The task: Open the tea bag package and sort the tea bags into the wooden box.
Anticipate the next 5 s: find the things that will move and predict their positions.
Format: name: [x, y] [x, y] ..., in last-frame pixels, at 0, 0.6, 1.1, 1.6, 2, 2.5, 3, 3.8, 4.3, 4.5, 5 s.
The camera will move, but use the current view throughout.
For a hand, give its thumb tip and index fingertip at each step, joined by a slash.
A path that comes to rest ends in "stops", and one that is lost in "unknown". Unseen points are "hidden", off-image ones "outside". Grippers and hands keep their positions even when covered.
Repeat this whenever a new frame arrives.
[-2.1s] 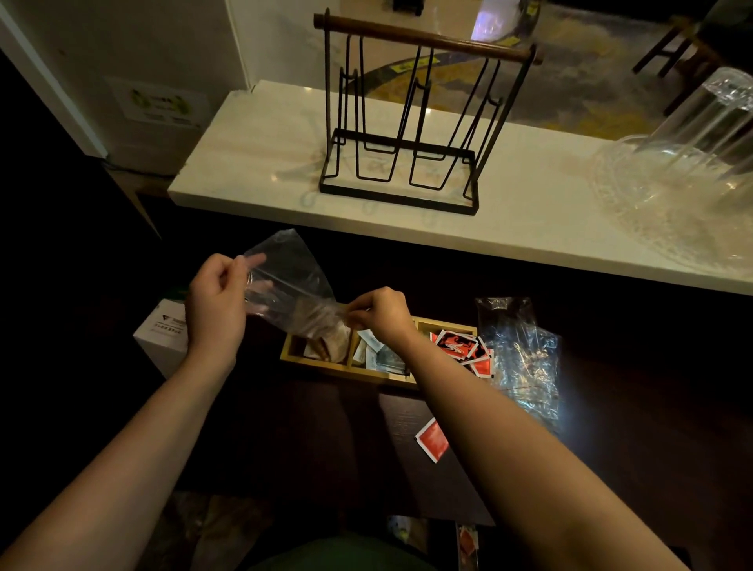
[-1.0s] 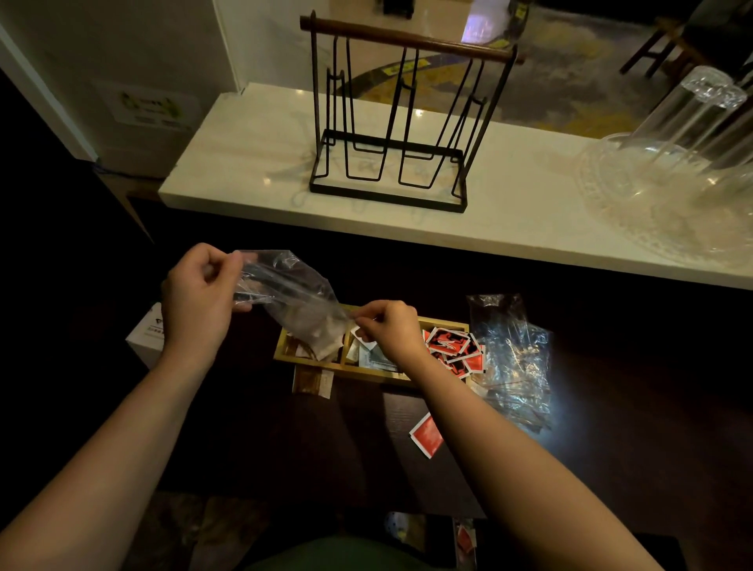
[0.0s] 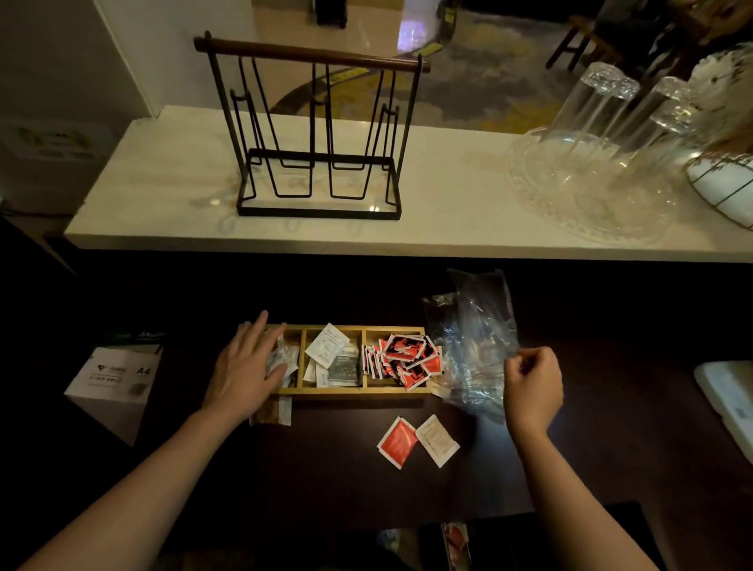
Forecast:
clear plastic bag: [485, 330] [471, 339] stops
red tea bag: [398, 443] [398, 443] [398, 443] [398, 443] [398, 443] [398, 443] [398, 443] [398, 443] [390, 424] [411, 336] hidden
brown and white tea bag: [437, 440] [437, 440] [437, 440] [437, 440] [437, 440] [418, 415] [371, 413] hidden hidden hidden hidden
brown and white tea bag: [274, 411] [274, 411] [274, 411] [274, 411] [274, 411] [289, 420] [330, 423] [271, 328] hidden hidden hidden
left hand: [285, 363]/[281, 321] [274, 387]/[274, 361] [280, 396]/[271, 371] [295, 370]/[287, 337] [274, 425]/[275, 410] [254, 470]/[269, 426] [330, 424]/[338, 412] [254, 366]/[263, 321] [290, 383]/[275, 352] [291, 386]/[275, 354] [294, 354]/[282, 338]
right hand: [516, 358]/[518, 360] [498, 369]/[507, 353] [425, 345]/[430, 325] [398, 352]/[408, 330] [415, 437]/[437, 414] [425, 416]/[421, 410] [379, 413]/[377, 416] [401, 430]/[409, 420] [390, 426]/[390, 422] [420, 341]/[412, 330] [404, 358]/[394, 333]

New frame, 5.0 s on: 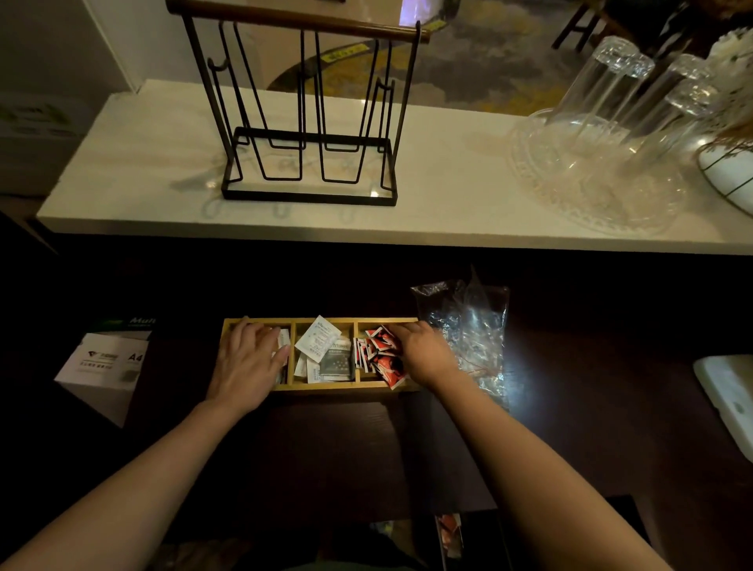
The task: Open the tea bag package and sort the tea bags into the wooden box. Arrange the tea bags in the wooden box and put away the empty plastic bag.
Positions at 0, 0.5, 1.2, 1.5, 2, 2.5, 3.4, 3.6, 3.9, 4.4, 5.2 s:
clear plastic bag: [476, 330] [505, 326] [515, 321] [515, 321] [515, 321] [515, 321] [515, 321] [515, 321] [515, 321] [496, 308] [311, 356]
pile of empty clear plastic bags: [468, 344] [464, 336] [480, 334] [480, 334] [480, 334] [480, 334] [480, 334] [480, 334] [475, 329] [473, 302] [308, 363]
left hand: [284, 345]/[273, 328] [284, 352]/[274, 337] [298, 363]/[286, 331] [335, 365]/[330, 330] [270, 376]/[280, 342] [249, 360]/[246, 327] [301, 354]/[295, 339] [324, 363]/[321, 349] [346, 385]/[349, 358] [353, 394]/[348, 358] [289, 344]/[318, 348]
right hand: [399, 350]/[389, 324] [433, 389]/[441, 362] [440, 399]/[433, 375] [440, 384]/[432, 370] [343, 348]/[325, 322] [266, 367]/[247, 332] [444, 365]/[457, 328] [439, 394]/[438, 338] [461, 373]/[448, 337] [482, 345]/[466, 316] [286, 419]/[295, 347]

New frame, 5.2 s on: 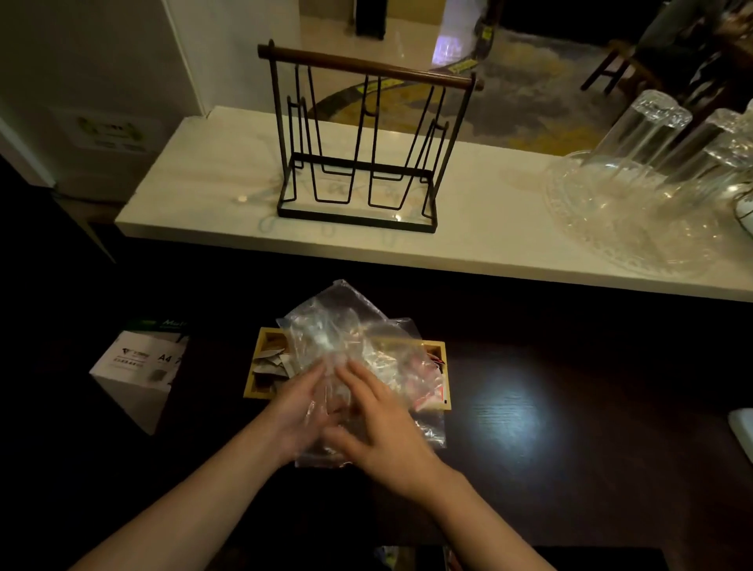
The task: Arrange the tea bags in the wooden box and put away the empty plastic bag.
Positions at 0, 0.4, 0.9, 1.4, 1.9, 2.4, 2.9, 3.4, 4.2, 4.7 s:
clear plastic bag: [359, 367] [352, 374] [374, 394] [412, 407] [358, 429] [348, 439] [365, 418] [360, 402] [362, 395] [356, 375]
pile of empty clear plastic bags: [353, 374] [346, 382] [349, 401] [325, 400] [327, 420] [330, 429] [350, 396] [357, 397] [357, 391] [357, 373]
left hand: [326, 356]/[351, 362] [354, 368]/[349, 356] [344, 392]/[345, 376] [339, 384]/[341, 373] [355, 379]/[367, 376] [343, 374]/[356, 398] [313, 343]/[342, 338] [357, 377]/[352, 338] [352, 381]/[353, 348] [328, 347]/[337, 334]
right hand: [324, 428]/[335, 359] [391, 342]/[403, 314] [424, 303]/[422, 289] [409, 346]/[406, 349] [372, 379]/[381, 348] [355, 390]/[367, 351] [389, 373]/[379, 367] [377, 339]/[377, 353] [406, 302]/[380, 319] [387, 324]/[396, 313]

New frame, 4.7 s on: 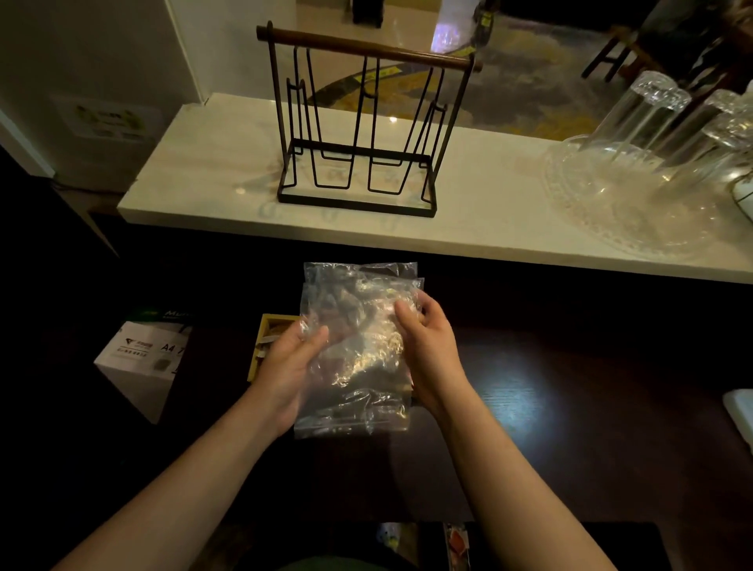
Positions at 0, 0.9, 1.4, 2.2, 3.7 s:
clear plastic bag: [359, 351] [364, 374] [384, 374] [524, 429] [524, 551]
pile of empty clear plastic bags: [359, 351] [364, 374] [384, 374] [524, 429] [524, 551]
left hand: [330, 329]/[339, 316] [308, 313]/[343, 324] [351, 381]/[352, 372] [472, 426]/[480, 407] [524, 465]/[542, 456]
right hand: [388, 306]/[396, 296] [422, 362]/[409, 368] [419, 347]/[411, 341] [497, 447]/[486, 444] outside

